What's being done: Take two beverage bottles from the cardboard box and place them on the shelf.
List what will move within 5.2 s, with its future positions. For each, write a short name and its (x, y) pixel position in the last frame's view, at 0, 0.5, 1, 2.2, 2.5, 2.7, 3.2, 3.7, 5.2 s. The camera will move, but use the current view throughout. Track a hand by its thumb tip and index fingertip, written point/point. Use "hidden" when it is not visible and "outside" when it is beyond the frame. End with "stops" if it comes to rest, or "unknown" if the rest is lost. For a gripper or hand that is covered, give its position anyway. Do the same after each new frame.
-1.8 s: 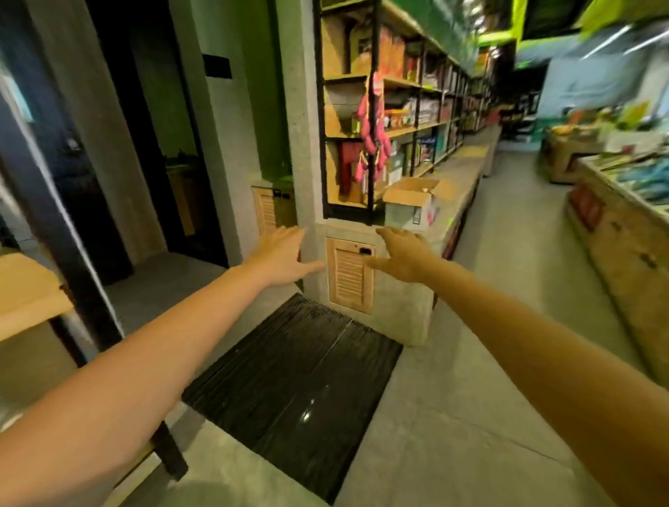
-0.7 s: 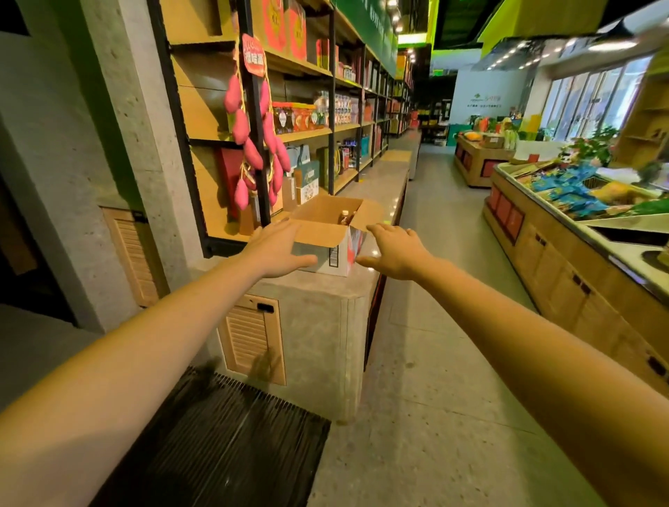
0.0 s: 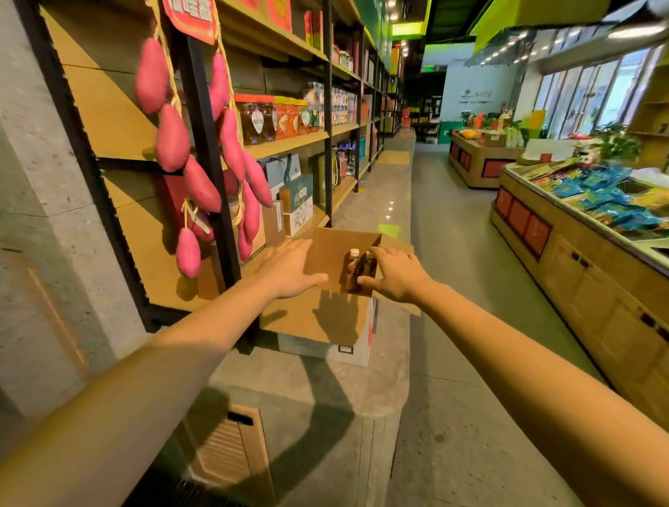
brown Nescafe coffee bottle: (352, 270) (352, 270) (352, 270) (350, 268) (339, 264) (332, 242) (327, 188) (346, 199) hidden
brown Nescafe coffee bottle: (367, 271) (367, 271) (367, 271) (367, 266) (362, 259) (357, 246) (356, 199) (372, 197) hidden
left hand: (333, 276)/(318, 240) (335, 242)/(323, 220) (346, 253)/(332, 241) (356, 268)/(350, 265) (347, 263)/(340, 260) (341, 242)/(336, 240) (337, 183)/(333, 180) (349, 182)/(339, 182) unknown
right hand: (355, 277)/(367, 257) (344, 244)/(354, 230) (354, 256)/(372, 251) (360, 263)/(371, 264) (355, 253)/(364, 255) (349, 240)/(357, 242) (351, 187)/(356, 187) (359, 179)/(361, 179) unknown

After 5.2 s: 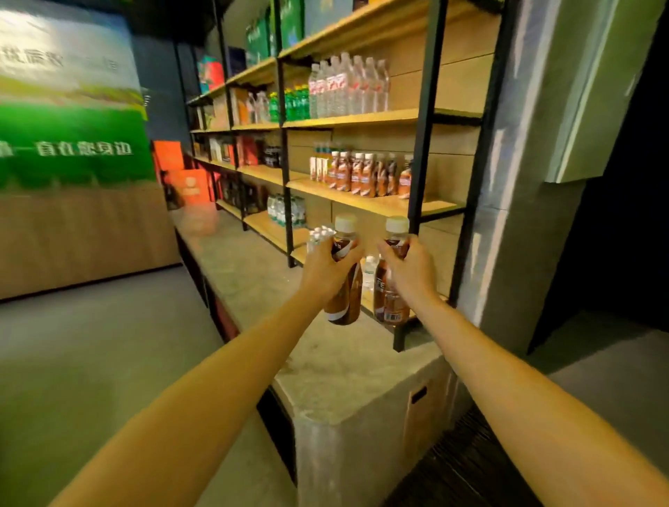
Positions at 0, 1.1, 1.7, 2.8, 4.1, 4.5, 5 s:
brown Nescafe coffee bottle: (344, 272) (275, 198) (324, 184) (389, 182) (399, 181) (404, 181) (406, 181)
brown Nescafe coffee bottle: (393, 273) (302, 200) (347, 188) (403, 184) (414, 184) (418, 184) (422, 184)
left hand: (364, 244)/(357, 247) (285, 183)/(284, 185) (331, 170)/(335, 171) (394, 169)/(399, 169) (397, 192)/(399, 186) (401, 193)/(403, 190) (403, 192)/(405, 189)
right hand: (379, 238)/(388, 239) (295, 182)/(303, 186) (341, 168)/(353, 173) (403, 170)/(408, 168) (400, 195)/(420, 188) (401, 192)/(427, 189) (409, 195)/(427, 192)

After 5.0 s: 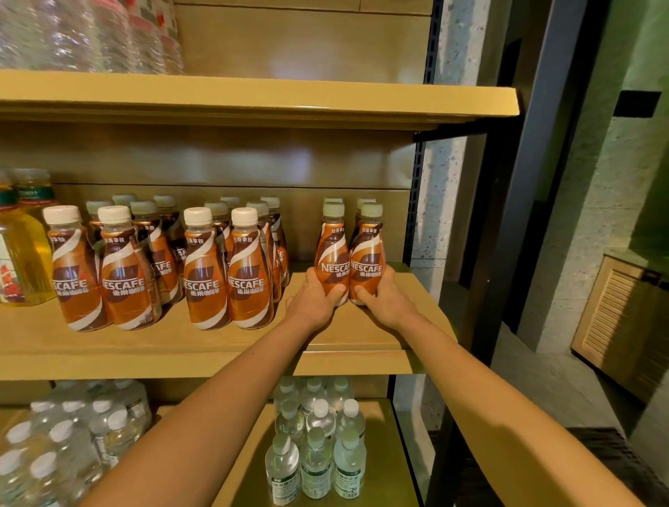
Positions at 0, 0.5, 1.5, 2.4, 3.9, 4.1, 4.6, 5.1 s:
left hand: (343, 283)/(324, 271) (354, 312)/(331, 283) unknown
right hand: (351, 286)/(373, 268) (360, 302)/(377, 283) unknown

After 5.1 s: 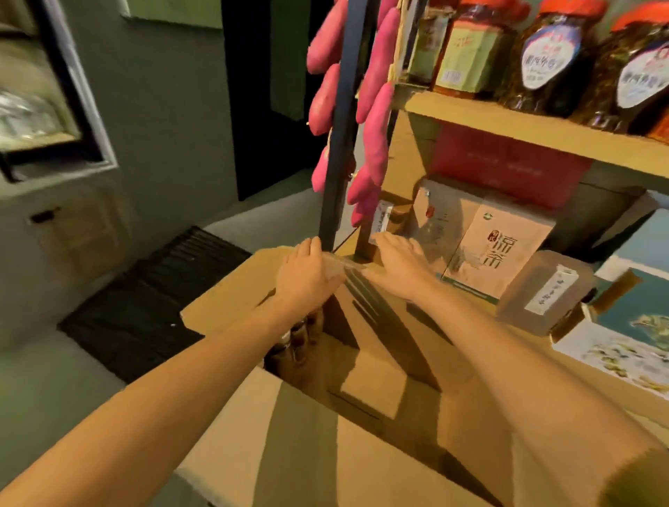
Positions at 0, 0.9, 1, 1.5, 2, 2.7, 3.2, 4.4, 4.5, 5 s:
brown Nescafe coffee bottle: (299, 339) (299, 339) (299, 339) (296, 322) (296, 326) (295, 270) outside hidden hidden outside
brown Nescafe coffee bottle: (315, 324) (315, 324) (315, 324) (315, 301) (322, 306) (365, 241) outside hidden outside outside
left hand: (345, 272)/(320, 232) (322, 322)/(281, 315) (319, 322)/(280, 318) (305, 312)/(275, 322) (304, 316)/(280, 323) (313, 256)/(292, 255) outside unknown
right hand: (360, 265)/(370, 231) (323, 302)/(323, 277) (320, 303)/(320, 278) (307, 308)/(313, 291) (311, 310)/(316, 293) (340, 216)/(348, 198) outside unknown

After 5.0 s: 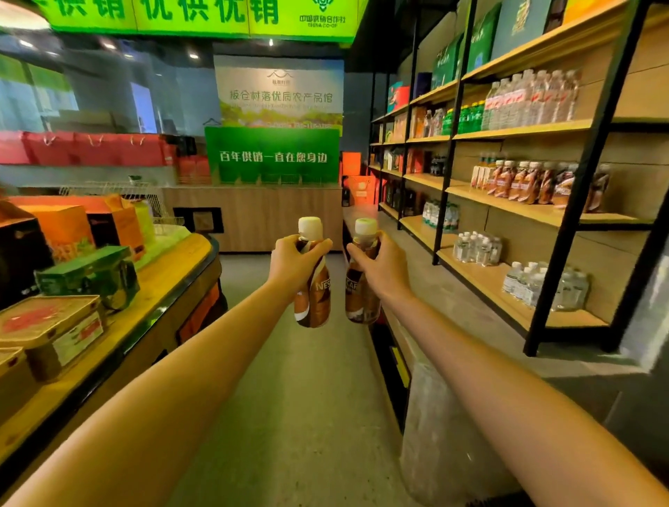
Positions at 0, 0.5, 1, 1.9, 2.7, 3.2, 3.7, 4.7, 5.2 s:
brown Nescafe coffee bottle: (311, 275) (332, 227) (395, 200) (497, 180) (534, 187) (538, 186) (542, 185) (554, 187) (551, 186)
brown Nescafe coffee bottle: (363, 274) (364, 228) (419, 201) (519, 183) (552, 191) (555, 190) (565, 191) (576, 194) (577, 194)
left hand: (330, 238)/(322, 245) (344, 209)/(340, 214) (404, 186)/(402, 188) (509, 169)/(511, 172) (549, 174)/(555, 174) (552, 178)/(555, 172) (547, 202)/(540, 194) (555, 204)/(561, 197) (551, 205)/(552, 191)
right hand: (347, 242)/(360, 236) (358, 208)/(368, 208) (414, 186)/(422, 186) (520, 168)/(529, 170) (556, 177)/(567, 176) (554, 177)/(578, 171) (549, 201)/(573, 200) (561, 204)/(581, 201) (559, 205)/(597, 198)

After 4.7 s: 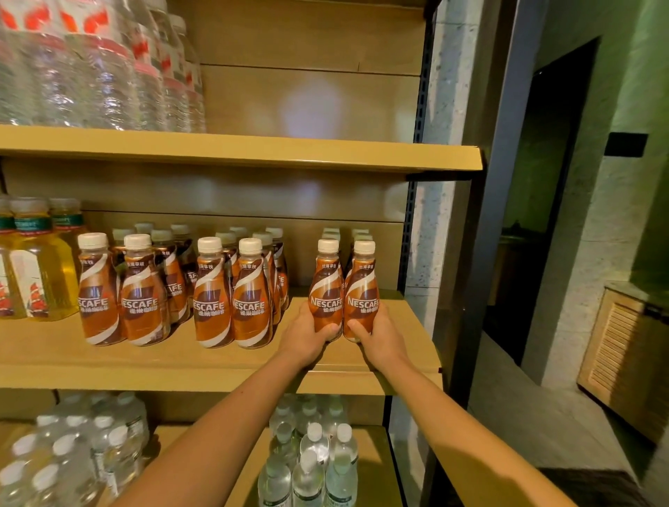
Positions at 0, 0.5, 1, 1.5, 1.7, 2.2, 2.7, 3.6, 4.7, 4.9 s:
brown Nescafe coffee bottle: (326, 291) (326, 290) (316, 308) hidden hidden hidden hidden hidden hidden hidden
brown Nescafe coffee bottle: (361, 293) (361, 291) (367, 310) (367, 310) hidden hidden hidden hidden hidden hidden
left hand: (339, 324)/(320, 301) (341, 330)/(295, 291) (427, 431)/(416, 342) outside unknown
right hand: (345, 320)/(365, 301) (342, 322)/(391, 291) (425, 413)/(455, 334) outside unknown

